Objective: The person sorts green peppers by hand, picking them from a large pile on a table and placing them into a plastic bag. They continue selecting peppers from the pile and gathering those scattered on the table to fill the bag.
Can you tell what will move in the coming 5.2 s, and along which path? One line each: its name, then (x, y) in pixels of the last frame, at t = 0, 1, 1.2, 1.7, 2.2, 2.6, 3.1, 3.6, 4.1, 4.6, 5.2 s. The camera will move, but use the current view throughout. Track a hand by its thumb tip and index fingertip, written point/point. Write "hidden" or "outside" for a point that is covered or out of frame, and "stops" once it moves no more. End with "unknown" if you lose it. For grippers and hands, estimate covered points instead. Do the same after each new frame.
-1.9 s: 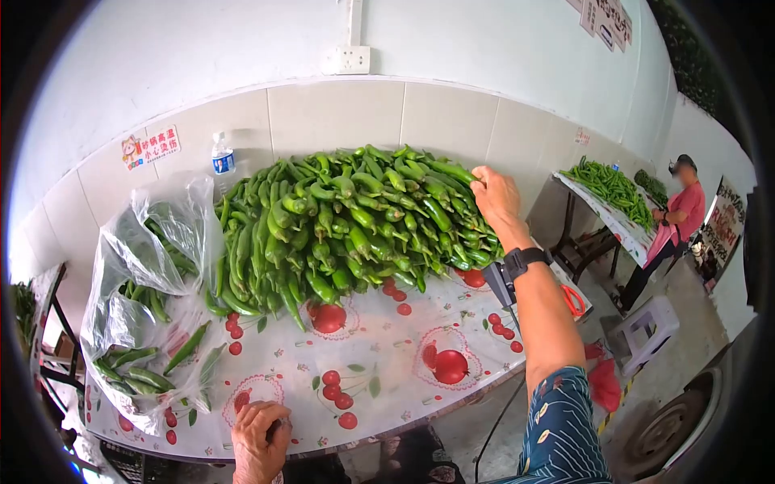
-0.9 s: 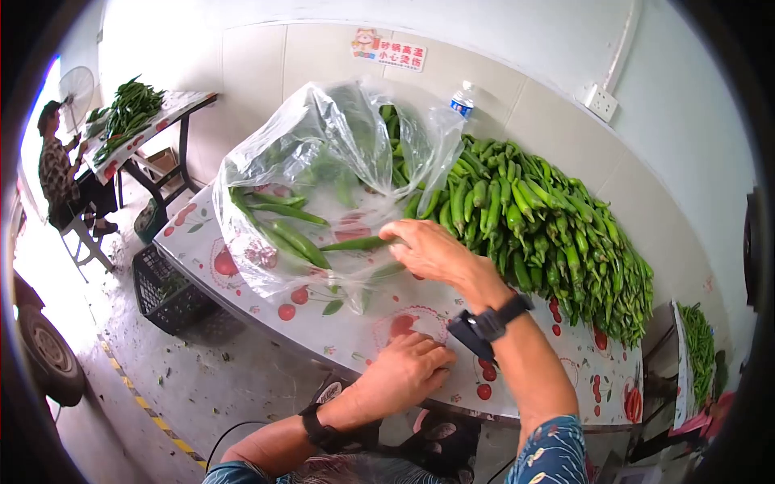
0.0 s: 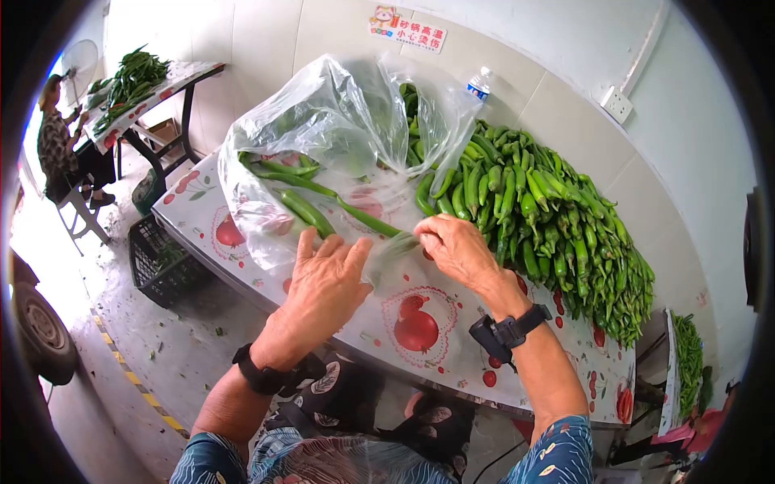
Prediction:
clear plastic bag: (333, 163) (342, 165) (342, 156) stops
straight green pepper: (369, 220) (369, 220) (352, 200) (455, 267) (452, 279) (452, 279) (452, 279) (441, 276) (658, 226) (637, 240) hidden
curved green pepper: (390, 250) (383, 233) (371, 213) (465, 259) (605, 231) (656, 256) hidden hidden hidden hidden hidden
left hand: (362, 280)/(372, 252) (387, 323)/(399, 300) (386, 323)/(396, 301) (385, 324)/(398, 300) (389, 323)/(401, 301) (388, 322)/(400, 300) (392, 320)/(400, 298) (388, 317)/(396, 297) stops
right hand: (424, 237)/(423, 233) (402, 232)/(401, 216) (392, 216)/(391, 201) (476, 279)/(480, 262) (621, 264)/(614, 238) (658, 264)/(666, 260) (651, 246)/(650, 240) (463, 297)/(467, 290) (658, 256)/(654, 253) (648, 245)/(647, 252) (665, 269)/(667, 266)

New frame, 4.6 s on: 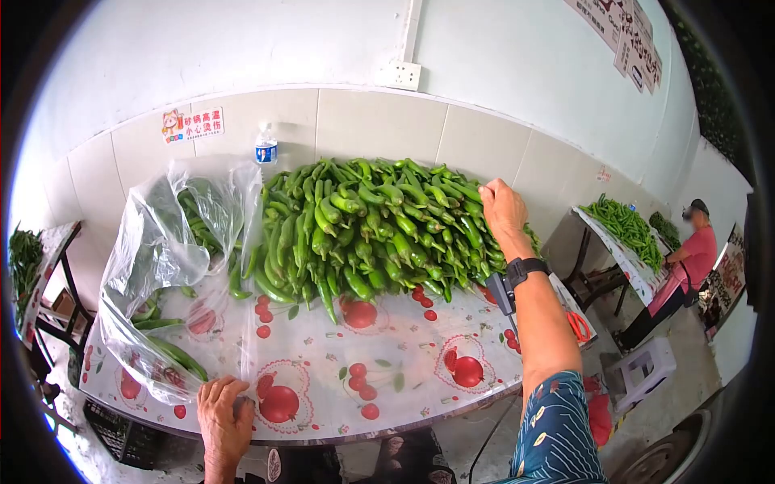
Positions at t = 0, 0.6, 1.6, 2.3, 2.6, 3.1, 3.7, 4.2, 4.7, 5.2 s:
clear plastic bag: (176, 272) (176, 272) (176, 272) (176, 272) (176, 272) (176, 272) (171, 283) (174, 276) (191, 268) (191, 268)
bunch of green peppers: (170, 345) (170, 345) (170, 345) (170, 345) (170, 345) (170, 345) (170, 345) (170, 345) (187, 340) (199, 338)
left hand: (246, 408)/(242, 388) (245, 407)/(241, 388) (247, 409)/(242, 387) (248, 404)/(239, 382) (241, 400)/(225, 373) (165, 385)/(155, 363) (154, 399)/(149, 386) (148, 380)/(136, 346) (173, 374)/(167, 336) (182, 363)/(183, 322)
right hand: (481, 186)/(487, 192) (516, 194)/(519, 189) (515, 347)/(515, 340) stops

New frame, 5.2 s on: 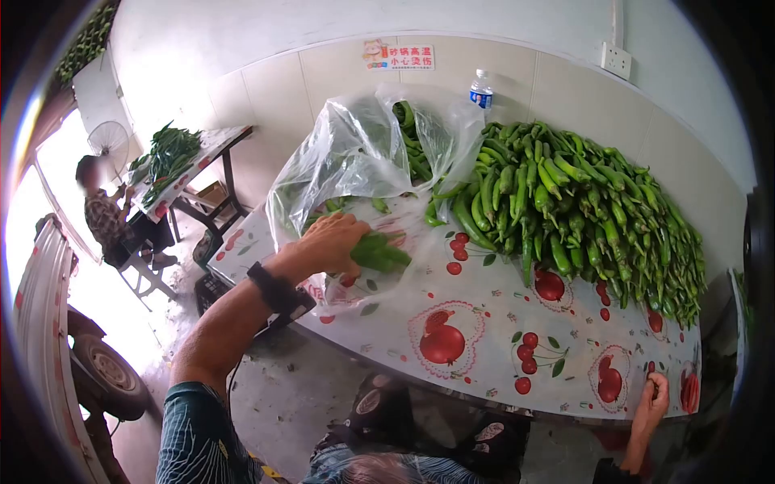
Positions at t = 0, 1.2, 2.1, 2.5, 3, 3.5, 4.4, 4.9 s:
bunch of green peppers: (378, 253) (397, 204) (504, 356) (528, 345) (436, 327) (423, 280) (348, 167) (395, 169)
large green pepper: hidden hidden (518, 329) (544, 343) (665, 289) (657, 184) (574, 159) (578, 165)
left hand: (350, 272)/(367, 233) (357, 205)/(383, 173) (524, 339)/(533, 341) (563, 367)/(557, 338) (464, 333)/(459, 308) (441, 301)/(447, 298) (347, 149)/(374, 182) (400, 157)/(417, 168)
right hand: (652, 383)/(652, 379) (650, 386)/(651, 380) (531, 390)/(552, 343) (555, 348)/(560, 319) (695, 312)/(703, 292) (681, 205)/(682, 184) (579, 160)/(568, 145) (480, 175)/(482, 154)

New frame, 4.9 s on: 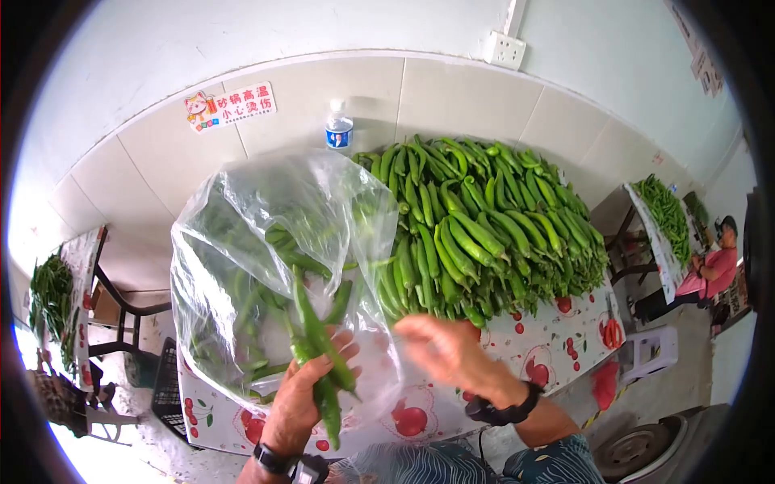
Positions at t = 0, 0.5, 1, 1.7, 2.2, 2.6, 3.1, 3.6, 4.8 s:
bunch of green peppers: (317, 351) (396, 321) (414, 226) (423, 201) (413, 211) (423, 209) (430, 205) hidden hidden
long green pepper: hidden hidden hidden hidden hidden hidden hidden (441, 186) (416, 156)
left hand: (326, 359)/(332, 331) (403, 334)/(409, 322) (421, 238)/(419, 240) (430, 212)/(411, 193) (417, 223)/(405, 220) (431, 177)/(420, 157) (431, 189)/(431, 174) (426, 182)/(419, 163) (407, 167)/(409, 156)
right hand: (407, 348)/(400, 321) (421, 353)/(421, 322) (518, 374)/(518, 366) stops

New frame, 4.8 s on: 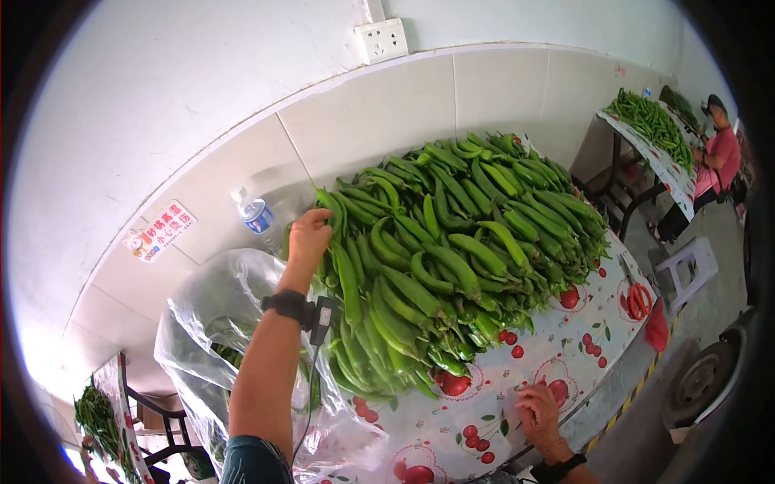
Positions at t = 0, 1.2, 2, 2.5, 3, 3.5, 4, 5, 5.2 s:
clear plastic bag: (236, 357) (236, 357) (236, 357) (236, 357) (236, 357) (236, 357) (250, 401) (226, 432) (213, 431)
long green pepper: (331, 212) (269, 194) (351, 254) stops
left hand: (326, 228)/(327, 213) (212, 178)/(226, 179) (325, 223)/(326, 223) (338, 231)/(338, 212) (218, 437)/(214, 406) (250, 483)/(226, 464) (232, 463)/(206, 451) (186, 477)/(191, 472) (172, 478)/(180, 475)
right hand: (523, 408)/(521, 406) (524, 406)/(522, 405) (525, 405)/(522, 403) (523, 406)/(523, 404) (525, 407)/(524, 407) (528, 401)/(525, 401) (527, 398)/(527, 399) (499, 398)/(493, 390) (352, 468)/(348, 455)

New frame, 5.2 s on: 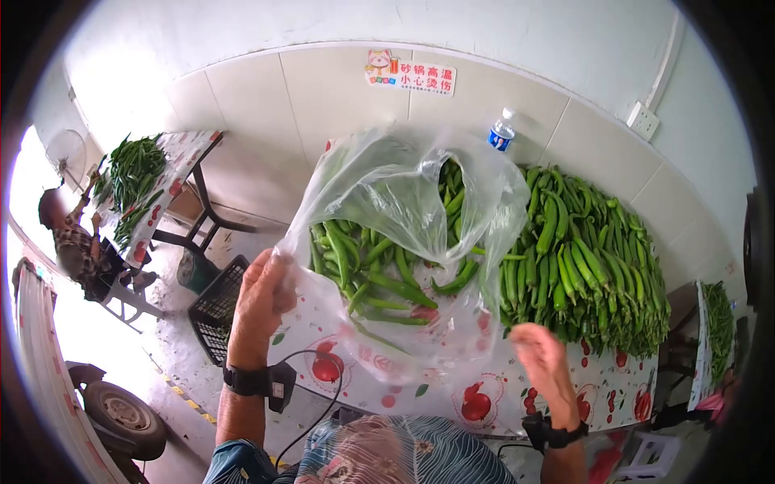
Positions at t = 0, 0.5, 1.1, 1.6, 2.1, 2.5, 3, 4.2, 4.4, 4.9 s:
clear plastic bag: (406, 242) (391, 238) (391, 239) (404, 238) (421, 237) (420, 236) (417, 235) (418, 241) (419, 240) (415, 248)
slender green pepper: hidden hidden hidden (461, 303) (483, 324) (634, 236) hidden hidden hidden hidden
light green pepper: hidden hidden hidden (445, 282) (445, 282) (445, 282) (445, 282) (555, 246) (605, 214) hidden
left hand: (276, 254)/(292, 258) (274, 270)/(283, 283) (268, 292)/(271, 293) (283, 283)/(275, 254) (378, 342)/(390, 321) (348, 344)/(350, 310) (351, 349)/(346, 327) (361, 327)/(359, 317) (348, 340)/(344, 330) (383, 360)/(385, 350)
right hand: (518, 346)/(516, 335) (385, 285)/(379, 256) (398, 284)/(378, 264) (461, 280)/(461, 266) (486, 322)/(480, 308) (639, 225)/(639, 223) (585, 190)/(583, 189) (574, 263)/(574, 255) (616, 229)/(619, 222) (457, 305)/(454, 297)

